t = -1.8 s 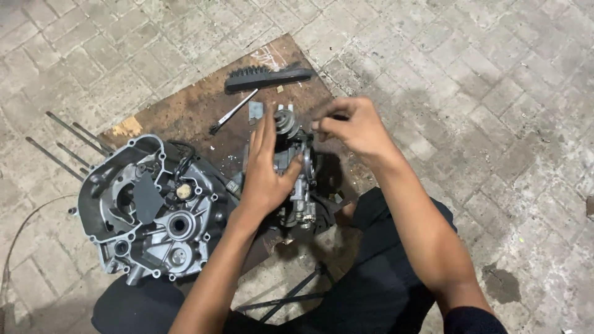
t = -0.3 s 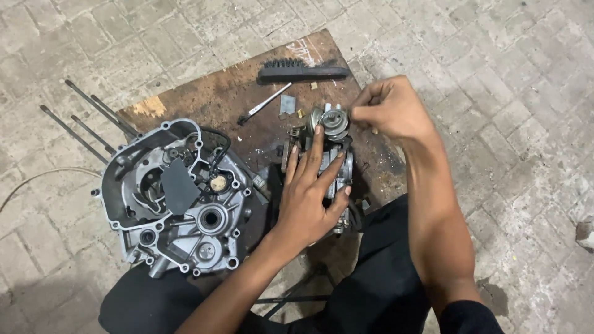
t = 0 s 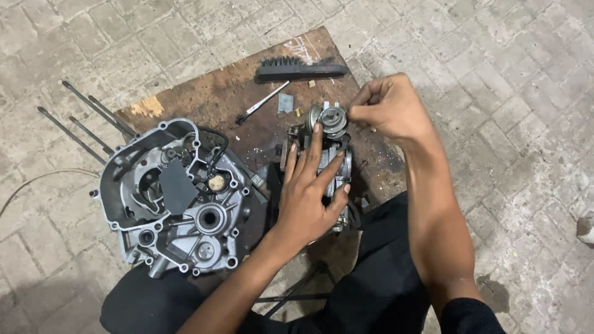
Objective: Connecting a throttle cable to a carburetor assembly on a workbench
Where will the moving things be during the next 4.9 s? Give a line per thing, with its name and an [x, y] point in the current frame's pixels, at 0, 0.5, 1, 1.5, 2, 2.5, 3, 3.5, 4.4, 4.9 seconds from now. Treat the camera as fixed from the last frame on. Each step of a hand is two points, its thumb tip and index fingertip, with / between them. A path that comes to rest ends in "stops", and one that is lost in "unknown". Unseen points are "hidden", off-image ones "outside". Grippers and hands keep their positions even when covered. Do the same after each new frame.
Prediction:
metal carburetor assembly: [326, 167] [326, 167] [323, 165] [324, 168] [322, 166] [323, 168] [328, 171] [316, 173] [300, 172] [302, 171]
left hand: [346, 185]/[344, 156] [346, 187]/[346, 157] [342, 188]/[339, 156] [343, 188]/[340, 157] [343, 188]/[340, 159] [345, 188]/[340, 160] [352, 190]/[345, 161] [327, 141]/[304, 116] [318, 170]/[317, 133] [329, 202]/[342, 158]
right hand: [342, 117]/[355, 117] [339, 115]/[353, 113] [362, 105]/[363, 94] [348, 122]/[345, 119] [343, 126]/[346, 122] [339, 130]/[344, 122] [360, 112]/[364, 107] [339, 137]/[331, 130] [350, 109]/[344, 104] [363, 111]/[357, 106]

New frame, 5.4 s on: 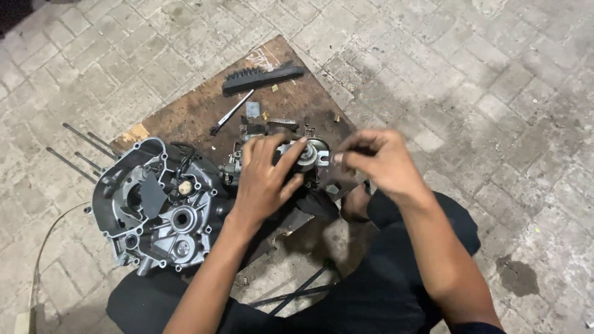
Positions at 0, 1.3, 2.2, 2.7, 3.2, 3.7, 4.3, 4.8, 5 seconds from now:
metal carburetor assembly: [277, 160] [281, 149] stops
right hand: [342, 159]/[341, 152] [348, 156]/[344, 147] [336, 148]/[337, 139] [336, 147]/[336, 142] [332, 155]/[333, 144] [332, 149]/[332, 143] [336, 143]/[336, 139] [340, 149]/[338, 143] [347, 145]/[347, 138]

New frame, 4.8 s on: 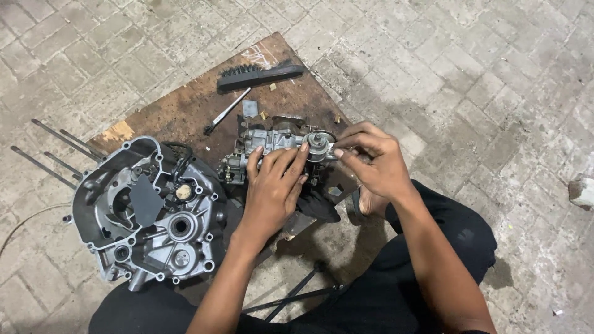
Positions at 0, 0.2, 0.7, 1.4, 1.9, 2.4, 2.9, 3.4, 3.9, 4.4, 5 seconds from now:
left hand: [307, 175]/[308, 144] [307, 175]/[308, 144] [310, 179]/[309, 145] [312, 182]/[310, 145] [313, 184]/[308, 144] [313, 185]/[311, 145] [310, 191]/[310, 146] [313, 192]/[310, 145] stops
right hand: [337, 151]/[336, 145] [344, 147]/[345, 140] [342, 159]/[342, 158] [351, 163]/[356, 152] [347, 155]/[348, 150] [336, 147]/[336, 141] [339, 153]/[337, 146] [338, 150]/[336, 141] [338, 149]/[348, 141] [336, 151]/[350, 143] [333, 158]/[346, 150]

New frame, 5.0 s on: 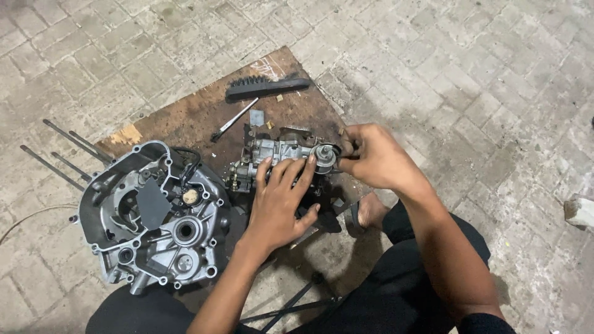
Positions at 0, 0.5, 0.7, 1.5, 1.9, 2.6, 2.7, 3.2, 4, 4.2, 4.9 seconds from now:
right hand: [338, 166]/[350, 158] [341, 168]/[349, 162] [349, 172]/[355, 164] [338, 161]/[340, 151] [341, 160]/[339, 147] [338, 161]/[338, 146] [340, 160]/[338, 146] [339, 157]/[337, 142] [341, 169]/[335, 158] [340, 161]/[336, 157] [340, 162]/[335, 161]

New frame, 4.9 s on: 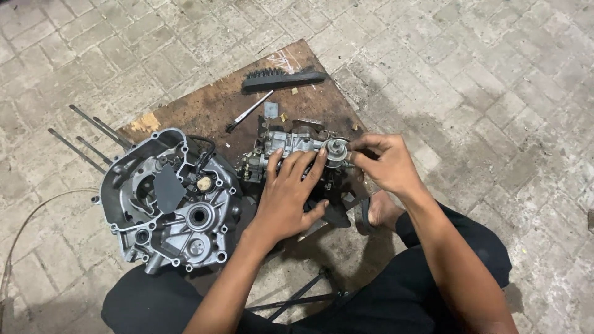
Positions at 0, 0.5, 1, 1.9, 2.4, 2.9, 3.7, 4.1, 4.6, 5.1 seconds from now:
right hand: [352, 159]/[348, 158] [353, 160]/[347, 153] [353, 161]/[351, 155] [358, 164]/[350, 155] [360, 152]/[361, 148] [367, 144]/[368, 138] [367, 159]/[363, 152] [366, 154]/[360, 145] [366, 153]/[360, 145] [365, 162]/[361, 158]

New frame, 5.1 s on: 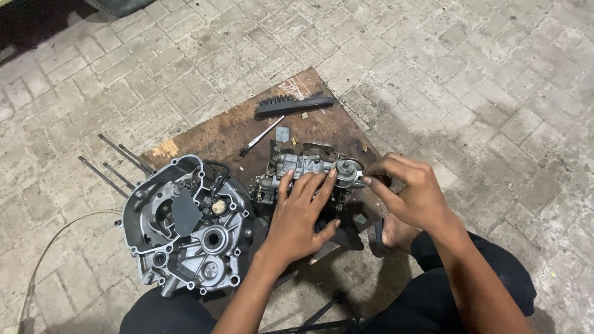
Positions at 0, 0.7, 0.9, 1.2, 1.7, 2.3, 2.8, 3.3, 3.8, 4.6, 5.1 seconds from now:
right hand: [370, 180]/[366, 176] [366, 184]/[361, 178] [371, 182]/[365, 177] [364, 174]/[360, 167] [367, 173]/[366, 157] [365, 176]/[362, 167] [368, 182]/[357, 172] [367, 178]/[359, 171] [367, 172]/[364, 168] [367, 174]/[361, 167] [375, 174]/[373, 164]

